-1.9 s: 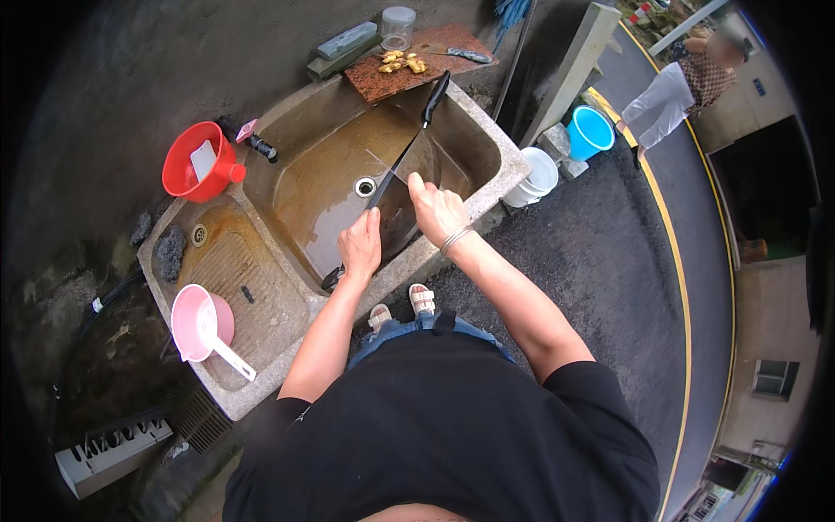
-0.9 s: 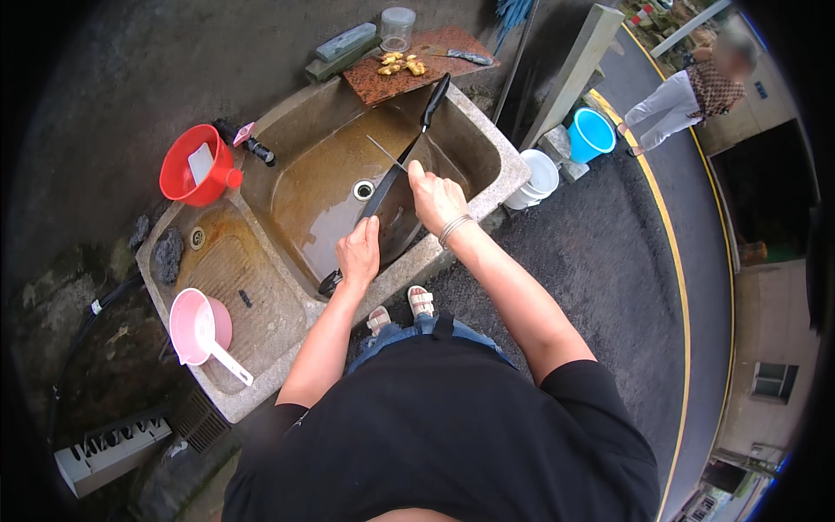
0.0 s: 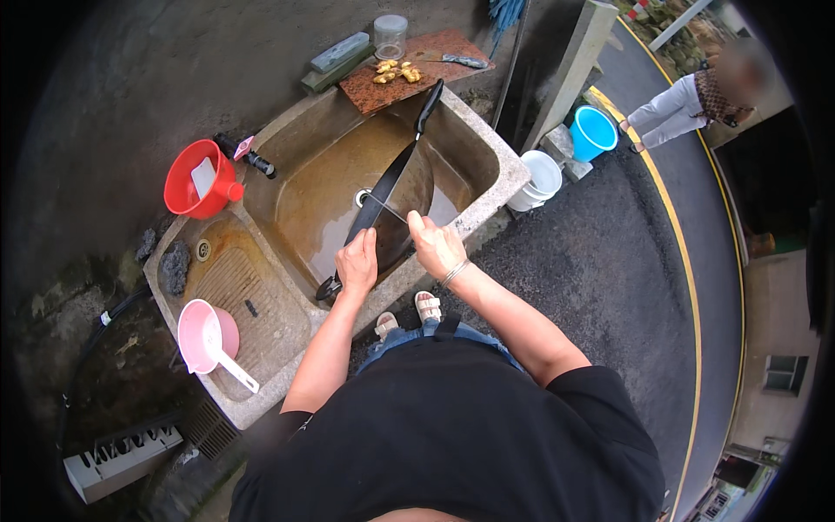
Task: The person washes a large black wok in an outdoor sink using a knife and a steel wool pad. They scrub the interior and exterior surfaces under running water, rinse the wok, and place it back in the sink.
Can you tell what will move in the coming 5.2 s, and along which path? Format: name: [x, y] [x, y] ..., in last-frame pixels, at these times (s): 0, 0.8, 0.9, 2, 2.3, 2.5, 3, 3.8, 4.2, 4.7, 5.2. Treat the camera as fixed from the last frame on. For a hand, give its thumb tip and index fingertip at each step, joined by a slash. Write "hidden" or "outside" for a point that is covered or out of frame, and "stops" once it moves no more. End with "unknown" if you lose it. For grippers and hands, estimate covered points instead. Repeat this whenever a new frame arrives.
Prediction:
large black wok: [394, 202] [395, 196] [400, 193] [392, 209] [375, 207] stops
large kitchen knife with black handle: [394, 213] [399, 200] [402, 186] [443, 182] [434, 176] [409, 188] [321, 214] [314, 211] [308, 209] [306, 223] [294, 198]
left hand: [371, 230]/[369, 242] [367, 226]/[367, 234] [367, 227]/[367, 235] [381, 241]/[372, 251] [386, 256]/[379, 262] [379, 259]/[374, 264] [338, 227]/[355, 224] [314, 207]/[305, 223] [306, 204]/[301, 220] [299, 210]/[299, 210] [312, 228]/[294, 216]
right hand: [422, 230]/[419, 221] [420, 221]/[418, 209] [422, 216]/[421, 205] [452, 212]/[459, 203] [447, 209]/[452, 199] [431, 215]/[434, 203] [345, 228]/[342, 216] [246, 167]/[255, 164] [288, 154]/[283, 173] [284, 207]/[279, 206] [308, 164]/[304, 161]

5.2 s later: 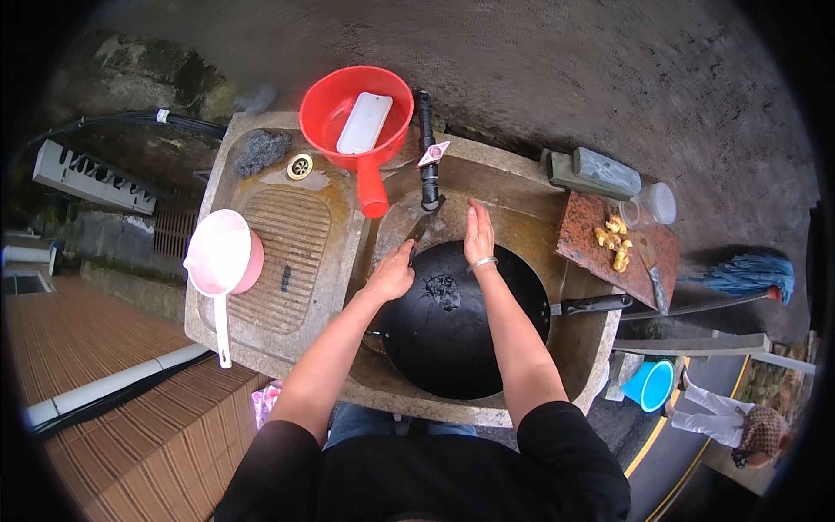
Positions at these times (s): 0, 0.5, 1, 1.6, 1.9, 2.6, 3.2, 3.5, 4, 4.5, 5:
large kitchen knife with black handle: [423, 226] [438, 229] [432, 241] [426, 270] stops
left hand: [407, 266]/[406, 237] [420, 277]/[418, 251] [443, 273]/[443, 259] [421, 288]/[419, 279] [430, 299]/[428, 291] [421, 308]/[418, 299] [428, 332]/[427, 324] [428, 331]/[429, 323] [426, 334]/[428, 326] [422, 328]/[423, 321] [418, 327]/[417, 320]
right hand: [466, 213]/[467, 201] [452, 243]/[446, 232] [431, 197]/[421, 193] [331, 378]/[324, 375] [332, 418]/[311, 415] [257, 406]/[265, 404] [252, 400]/[262, 398] [248, 410]/[258, 406] [246, 414]/[256, 410] [239, 415]/[249, 411] [231, 421]/[242, 415]

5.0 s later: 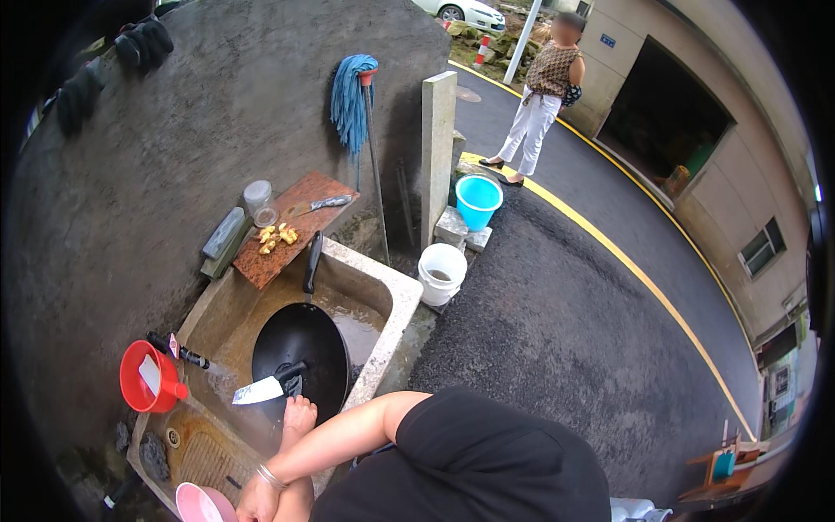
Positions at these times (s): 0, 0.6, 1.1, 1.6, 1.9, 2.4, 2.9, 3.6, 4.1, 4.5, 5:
left hand: [311, 411]/[309, 410] [309, 410]/[307, 409] [309, 409]/[307, 409] [277, 413]/[277, 416] [271, 413]/[270, 415] [275, 401]/[272, 402] [266, 403]/[268, 403] [256, 392]/[256, 386] [240, 392]/[242, 396] [244, 389]/[233, 382] [222, 369]/[226, 366]
right hand: outside outside outside [228, 370]/[227, 376] [220, 366]/[214, 370] [219, 445]/[231, 455] [231, 371]/[235, 375] [231, 400]/[225, 400] [219, 382]/[218, 388] [224, 394]/[223, 401] [248, 375]/[249, 374]

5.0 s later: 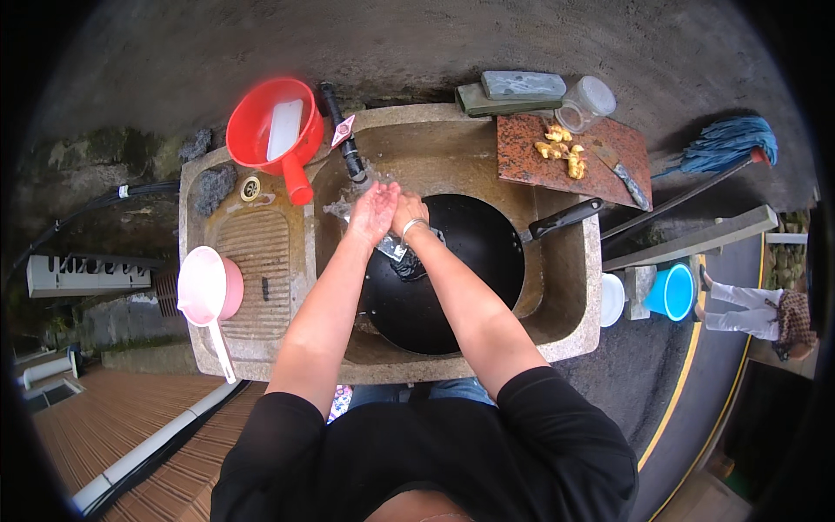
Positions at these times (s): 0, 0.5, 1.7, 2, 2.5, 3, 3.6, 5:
large black wok: [441, 273] [441, 273] [441, 273] [441, 273] [441, 273] [441, 273] [442, 274] [472, 298]
large kitchen knife with black handle: [395, 249] [395, 249] [395, 249] [395, 249] [395, 249] [395, 249] [395, 249] [583, 319]
left hand: [369, 186]/[378, 189] [434, 243]/[444, 237] [375, 197]/[380, 189] [382, 193]/[391, 186] [475, 259]/[485, 258] [352, 183]/[363, 185] [364, 226]/[366, 218] [530, 332]/[562, 317]
right hand: [388, 210]/[389, 207] [394, 222]/[395, 215] [356, 208]/[355, 203] [347, 195]/[346, 192] [357, 219]/[361, 219] [356, 197]/[357, 197] [539, 234]/[538, 228] [563, 354]/[562, 345]

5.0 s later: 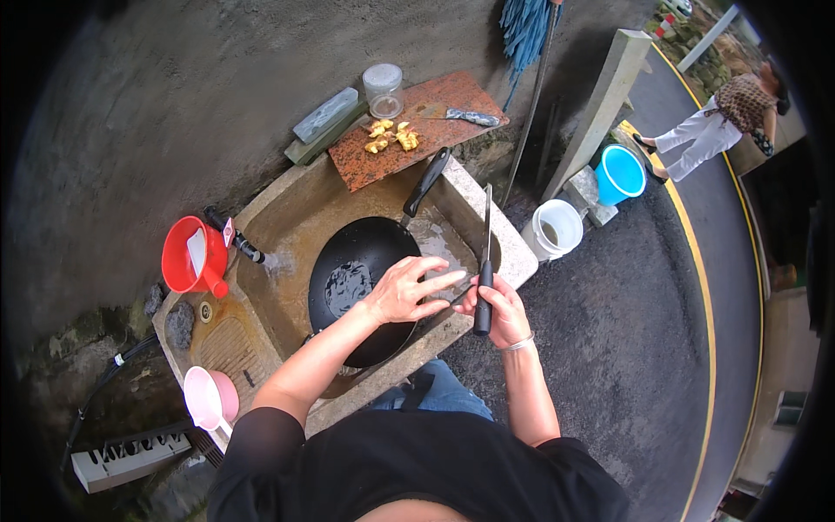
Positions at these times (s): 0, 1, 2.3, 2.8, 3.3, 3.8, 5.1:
large black wok: [365, 291] [307, 309] [331, 301] stops
large kitchen knife with black handle: [487, 248] [475, 262] [404, 283] [377, 309] [385, 316] [387, 308] [380, 295]
left hand: [441, 290]/[451, 258] [183, 275]/[196, 289] [224, 360]/[233, 360] [215, 370]/[230, 373] [216, 371]/[231, 372] [230, 376]/[241, 378] [233, 375]/[244, 376]
right hand: [481, 288]/[477, 282] [471, 317]/[474, 313] [423, 326]/[432, 318] [412, 338]/[402, 320] [410, 343]/[407, 326] [406, 337]/[412, 330] [405, 329]/[405, 324]

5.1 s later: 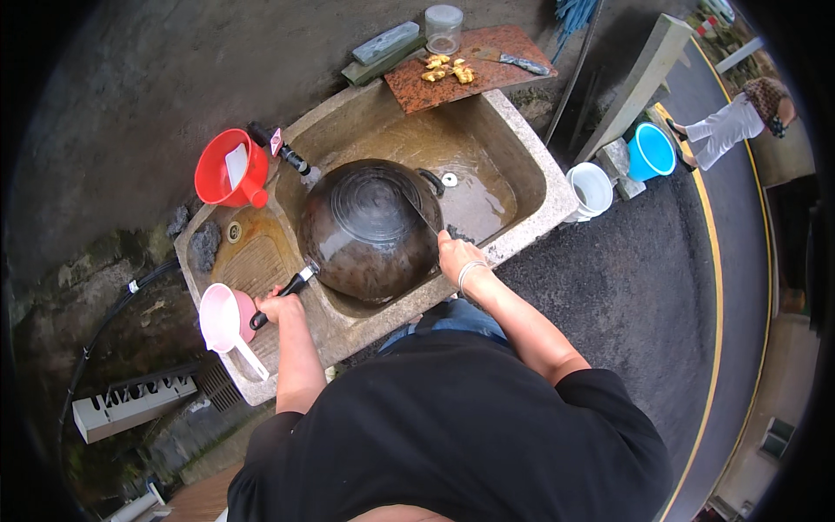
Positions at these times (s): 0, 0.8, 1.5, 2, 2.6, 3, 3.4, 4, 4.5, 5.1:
large kitchen knife with black handle: [424, 217] [431, 204] [398, 205] [325, 248] [281, 300] [280, 302] [301, 239] [408, 229] [395, 254] [393, 257]
left hand: [255, 298]/[267, 299] [256, 293]/[267, 293] [269, 285]/[277, 287] [359, 249]/[370, 244] [305, 292]/[319, 287] [297, 291]/[308, 282] [328, 235]/[338, 229] [316, 276]/[296, 276] stops
right hand: [448, 249]/[448, 246] [448, 237]/[448, 237] [425, 230]/[429, 219] [369, 270]/[362, 251] [285, 154]/[286, 138] [278, 164]/[278, 140] [360, 253]/[336, 227] [439, 260]/[438, 239] [438, 281]/[430, 261] [430, 288]/[425, 266]

